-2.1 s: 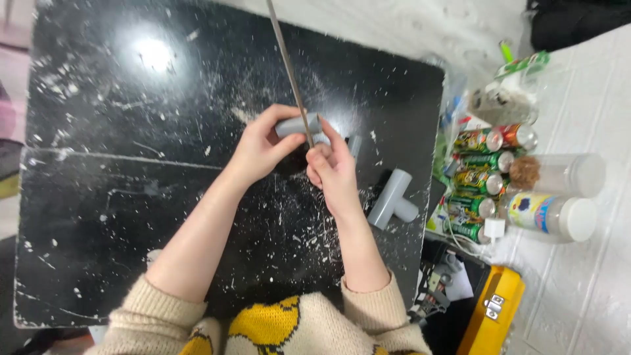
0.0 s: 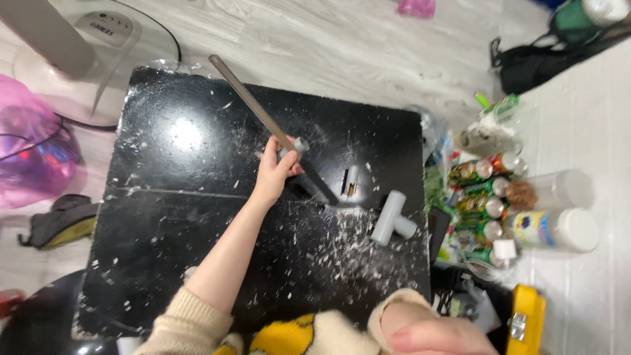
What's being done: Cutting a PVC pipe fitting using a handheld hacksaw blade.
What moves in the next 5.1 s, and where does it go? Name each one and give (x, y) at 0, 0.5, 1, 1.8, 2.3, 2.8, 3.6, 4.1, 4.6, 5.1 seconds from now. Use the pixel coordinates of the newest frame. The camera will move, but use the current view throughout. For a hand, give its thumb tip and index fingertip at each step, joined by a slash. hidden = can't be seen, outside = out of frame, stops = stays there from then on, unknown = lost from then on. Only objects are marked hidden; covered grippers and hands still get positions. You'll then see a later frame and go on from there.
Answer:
hacksaw with brown frame and black handle: (276, 131) (279, 126) (288, 139) (298, 137) (307, 138) (306, 134) (308, 138) (304, 137) (310, 135) (310, 133)
short plain gray PVC pipe fitting: (294, 149) (297, 149) (299, 148) (304, 152) stops
left hand: (294, 149)/(294, 141) (298, 150)/(297, 142) (298, 149)/(299, 141) (307, 159)/(304, 143) (309, 162)/(299, 147) (309, 159)/(302, 148) (309, 161)/(302, 155) (306, 161)/(294, 152) (314, 165)/(302, 153) (309, 158)/(295, 149)

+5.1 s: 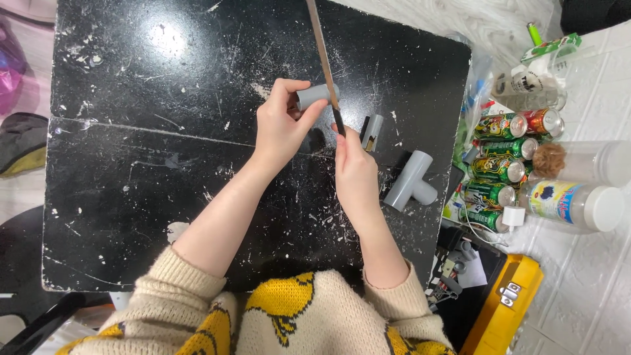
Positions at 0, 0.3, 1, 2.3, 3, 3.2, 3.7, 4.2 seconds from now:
hacksaw with brown frame and black handle: (325, 67) (328, 72) (318, 82) (318, 91) (316, 89) (316, 87) (321, 84) (321, 85)
short plain gray PVC pipe fitting: (317, 96) (315, 103) (307, 99) (302, 80) (301, 80) (302, 81) (311, 88) (308, 85)
left hand: (320, 103)/(302, 87) (330, 103)/(312, 94) (315, 93)/(299, 92) (302, 88)/(294, 72) (305, 90)/(294, 68) (308, 92)/(295, 70) (310, 97)/(305, 77) (312, 97)/(304, 75)
right hand: (340, 138)/(333, 130) (342, 138)/(334, 137) (326, 157)/(334, 131) (344, 167)/(348, 158) (350, 163)/(348, 161) (337, 163)/(344, 146) (338, 154)/(341, 144) (336, 159)/(340, 150)

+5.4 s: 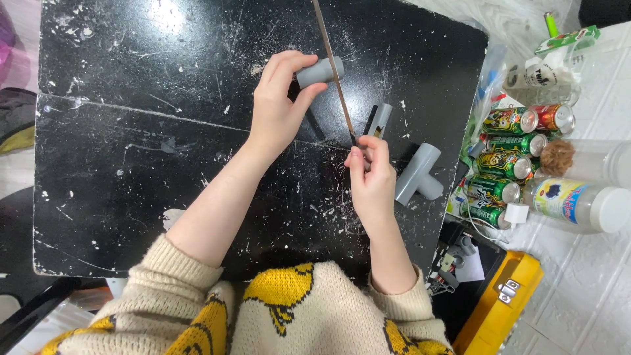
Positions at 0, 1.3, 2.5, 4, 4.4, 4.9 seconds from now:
hacksaw with brown frame and black handle: (336, 77) (326, 69) (338, 69) (338, 68) (340, 68) (345, 70)
short plain gray PVC pipe fitting: (319, 72) (310, 62) (323, 72) (322, 72) (325, 76) (329, 87)
left hand: (322, 83)/(314, 61) (318, 80)/(308, 55) (326, 85)/(315, 59) (324, 86)/(317, 66) (328, 87)/(317, 62) (329, 90)/(321, 72)

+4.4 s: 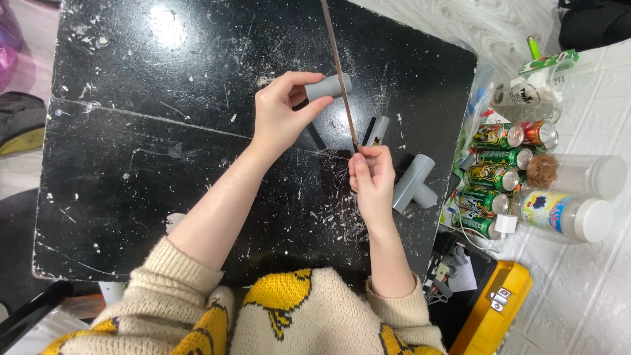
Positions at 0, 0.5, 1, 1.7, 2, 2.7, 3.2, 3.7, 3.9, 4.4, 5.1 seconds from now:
hacksaw with brown frame and black handle: (341, 81) (345, 83) (341, 82) (342, 91) (334, 93) (335, 91) (334, 90) (334, 88) (334, 88) (334, 88) (342, 89)
left hand: (330, 98)/(321, 75) (331, 101)/(325, 84) (328, 97)/(319, 76) (330, 104)/(331, 86) (329, 101)/(330, 84) (329, 101)/(324, 94) (328, 100)/(327, 89) (327, 98)/(330, 85) (327, 98)/(330, 84) (326, 97)/(330, 84) (328, 101)/(323, 90)
right hand: (360, 155)/(359, 152) (360, 157)/(359, 151) (357, 156)/(356, 154) (354, 156)/(354, 154) (351, 157)/(353, 150) (353, 157)/(352, 145) (353, 157)/(355, 141) (353, 157)/(355, 140) (355, 158)/(356, 139) (354, 158)/(357, 139) (360, 157)/(363, 136)

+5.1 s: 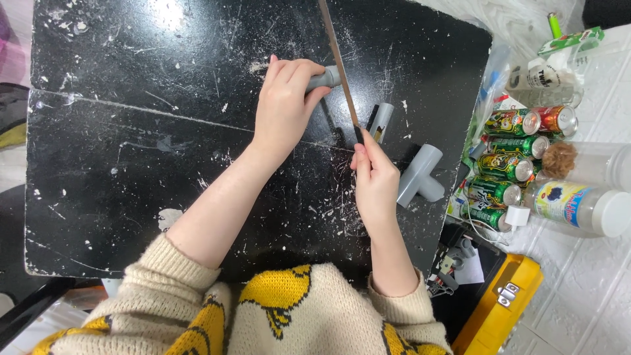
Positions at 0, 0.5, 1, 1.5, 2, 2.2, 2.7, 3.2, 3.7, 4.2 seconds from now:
hacksaw with brown frame and black handle: (342, 75) (333, 74) (333, 75) (334, 76) (334, 75) (333, 74) (332, 72) (327, 62) (330, 61) (327, 54)
left hand: (326, 89)/(321, 76) (326, 89)/(322, 76) (325, 90)/(319, 89) (331, 90)/(322, 76) (331, 94)/(325, 74) (331, 94)/(324, 75) (329, 96)/(322, 84) (329, 98)/(325, 80) stops
right hand: (362, 150)/(365, 126) (357, 149)/(359, 129) (355, 149)/(357, 131) (357, 148)/(357, 129) (356, 147)/(356, 130) (356, 148)/(356, 130) (355, 149)/(356, 129) (354, 146)/(354, 131) (354, 147)/(355, 132) (351, 141)/(352, 136)

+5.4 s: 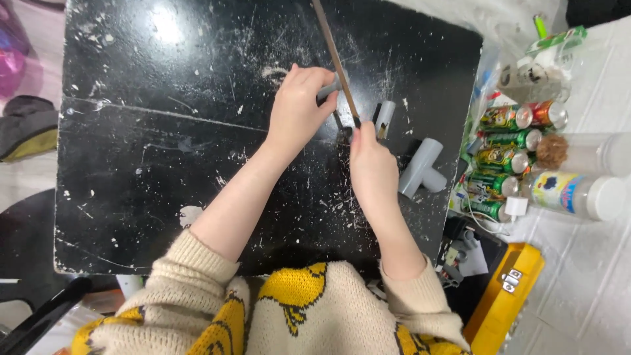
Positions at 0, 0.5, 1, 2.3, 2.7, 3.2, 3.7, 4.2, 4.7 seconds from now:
hacksaw with brown frame and black handle: (338, 65) (333, 51) (333, 55) (334, 58) (336, 63) (345, 76) stops
right hand: (356, 136)/(359, 139) (351, 119)/(358, 124) (351, 121)/(359, 126) (357, 125)/(363, 125) (360, 129)/(366, 133) (368, 144)/(373, 144) (367, 146)/(373, 146) (363, 149)/(369, 152) (364, 151)/(370, 152)

